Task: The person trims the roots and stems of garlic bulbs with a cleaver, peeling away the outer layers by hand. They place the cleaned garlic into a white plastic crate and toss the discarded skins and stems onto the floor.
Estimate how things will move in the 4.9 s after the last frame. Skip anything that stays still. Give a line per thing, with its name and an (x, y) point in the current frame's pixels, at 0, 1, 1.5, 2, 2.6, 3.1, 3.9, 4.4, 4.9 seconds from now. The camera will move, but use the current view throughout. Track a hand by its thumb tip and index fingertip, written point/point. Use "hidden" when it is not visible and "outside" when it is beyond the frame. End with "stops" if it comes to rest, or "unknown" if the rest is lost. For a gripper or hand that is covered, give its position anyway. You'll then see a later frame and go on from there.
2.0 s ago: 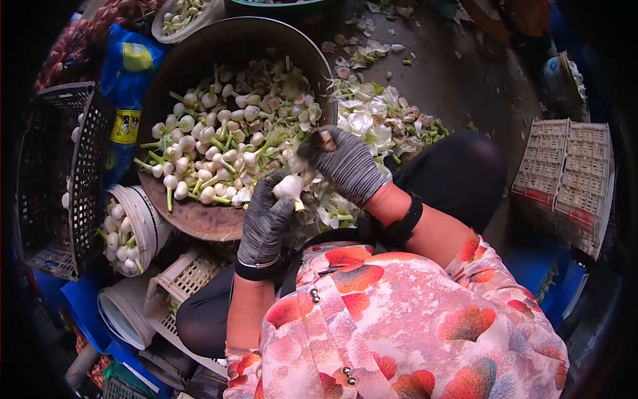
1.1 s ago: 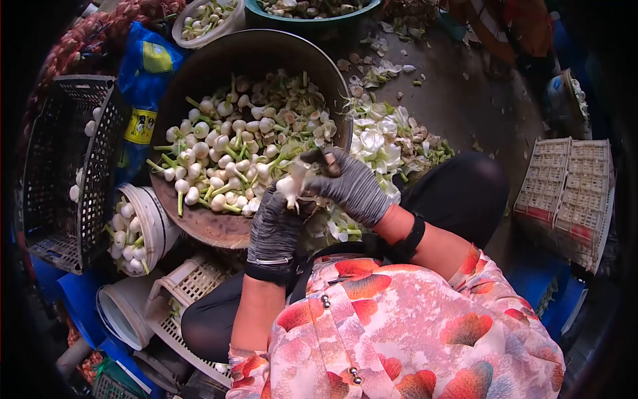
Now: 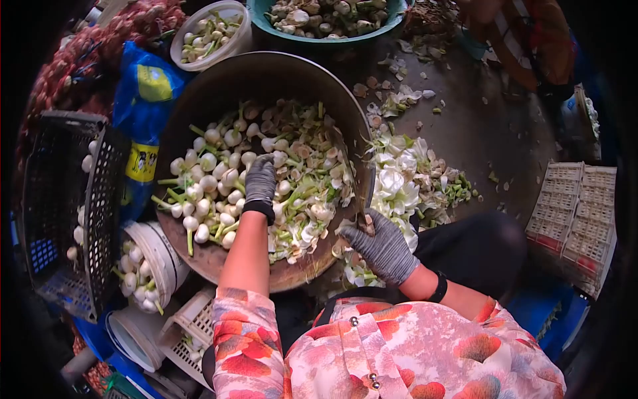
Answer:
metal cleaver: (359, 192) (302, 220) (305, 218) (347, 215) (296, 303) (297, 299) (310, 220) (371, 198) (286, 262)
white garlic bulb: hidden (289, 223) (317, 296) (316, 283) (304, 272) (302, 270) (314, 285) (305, 289) (322, 292)
left hand: (269, 162)/(271, 155) (295, 230)/(295, 217) (308, 285)/(307, 271) (332, 308)/(313, 265) (323, 287)/(321, 269) (320, 286)/(303, 269) (330, 292)/(304, 271) (312, 312)/(302, 273) (335, 314)/(326, 270)
right hand: (343, 234)/(351, 224) (329, 248)/(338, 232) (311, 279)/(320, 265) (330, 257)/(334, 265) (349, 300)/(351, 288) (348, 293)/(345, 285) (323, 278)/(331, 262) (357, 237)/(363, 219) (336, 288)/(339, 271)

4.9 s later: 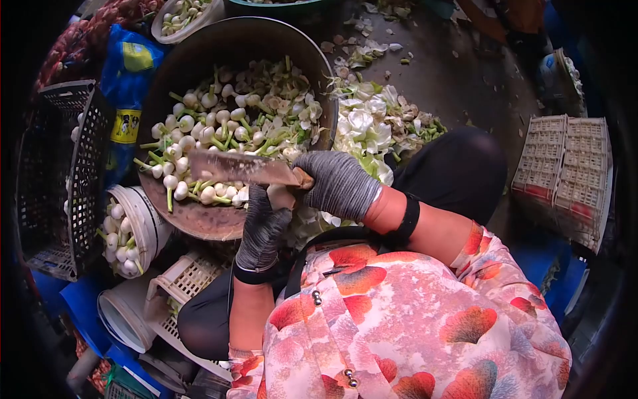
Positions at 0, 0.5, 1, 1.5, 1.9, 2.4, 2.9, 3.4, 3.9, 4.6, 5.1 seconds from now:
metal cleaver: (244, 168) (294, 163) (256, 160) (271, 142) (274, 138) (305, 159) (326, 103) (273, 131) (278, 134) (272, 153) (281, 148)
white garlic bulb: (280, 196) (268, 190) (274, 195) (287, 198) (283, 192) (282, 186) (259, 180) (276, 179) (283, 180) (285, 195) (236, 204)
left hand: (289, 208)/(282, 171) (272, 194)/(269, 173) (244, 179)/(280, 168) (305, 209)/(280, 176) (300, 200)/(281, 176) (293, 187)/(290, 175) (253, 193)/(256, 168) (283, 188)/(273, 165) (277, 194)/(290, 171) (278, 202)/(292, 187) (211, 212)/(238, 185)
right hand: (297, 194)/(299, 178) (293, 183)/(300, 170) (293, 195)/(303, 180) (300, 189)/(306, 179) (298, 186)/(306, 179) (297, 174)/(304, 173) (318, 143)/(323, 141) (289, 185)/(299, 190) (297, 184)/(302, 187) (303, 194)/(308, 183) (314, 172)/(323, 162)

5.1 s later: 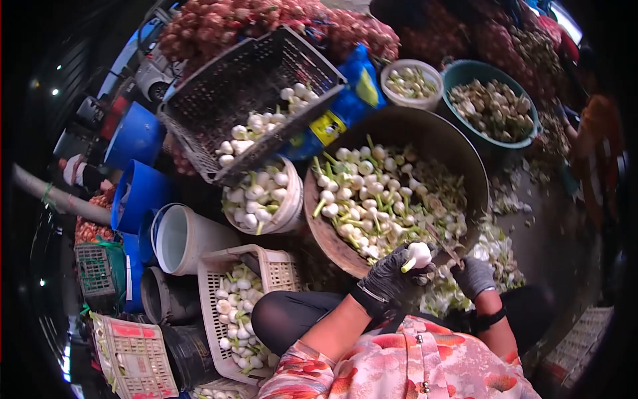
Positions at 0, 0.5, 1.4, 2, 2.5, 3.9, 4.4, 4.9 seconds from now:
metal cleaver: (444, 241) (437, 244) (445, 222) (440, 228) (455, 215) (406, 269) (452, 222) (482, 228)
white garlic bulb: (419, 255) (252, 110) hidden hidden hidden hidden hidden hidden
white garlic bulb: hidden hidden hidden (424, 227) (429, 260) (415, 258) (422, 261) (431, 255)
left hand: (405, 249)/(423, 246) (281, 118)/(299, 107) (416, 193)/(412, 186) (425, 237)/(428, 228) (437, 265)/(429, 246) (422, 278)/(425, 260) (430, 275)/(424, 251) (437, 272)/(432, 242)
right hand: (454, 269)/(460, 266) (450, 267)/(454, 263) (457, 243)/(462, 240) (454, 251)/(459, 250) (440, 253)/(440, 253) (438, 282)/(440, 277) (446, 256)/(446, 254) (465, 242)/(466, 245)

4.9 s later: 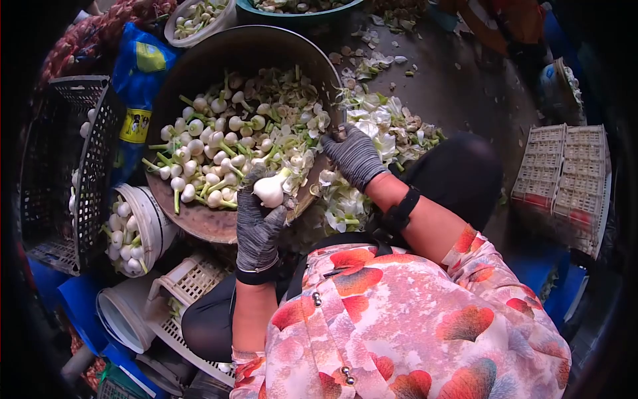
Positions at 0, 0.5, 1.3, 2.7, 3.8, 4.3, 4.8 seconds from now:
metal cleaver: (334, 110) (253, 183) (302, 161) (297, 127) (292, 144) (311, 98) (283, 134)
white garlic bulb: (269, 191) (283, 199) (292, 191) (292, 194) (26, 235) hidden hidden
left hand: (289, 207)/(264, 173) (290, 200)/(280, 177) (304, 198)/(289, 172) (303, 204)/(288, 176) (51, 195)/(49, 175) (246, 179)/(234, 175) (208, 242)/(231, 230)
right hand: (319, 140)/(327, 140) (302, 194)/(304, 176) (303, 179)/(310, 170) (301, 182)/(310, 182) (304, 176)/(308, 172) (288, 161)/(282, 151) (277, 180)/(284, 188)

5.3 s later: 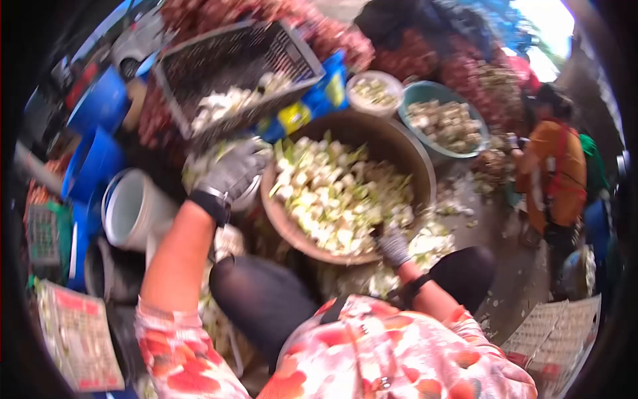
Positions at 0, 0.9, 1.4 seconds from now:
metal cleaver: (380, 221) (362, 209) (390, 221)
left hand: (257, 164)/(264, 152) (177, 269)/(176, 267) (214, 239)/(209, 240)
right hand: (373, 239)/(378, 237) (358, 238)/(360, 240) (380, 243)/(379, 247)

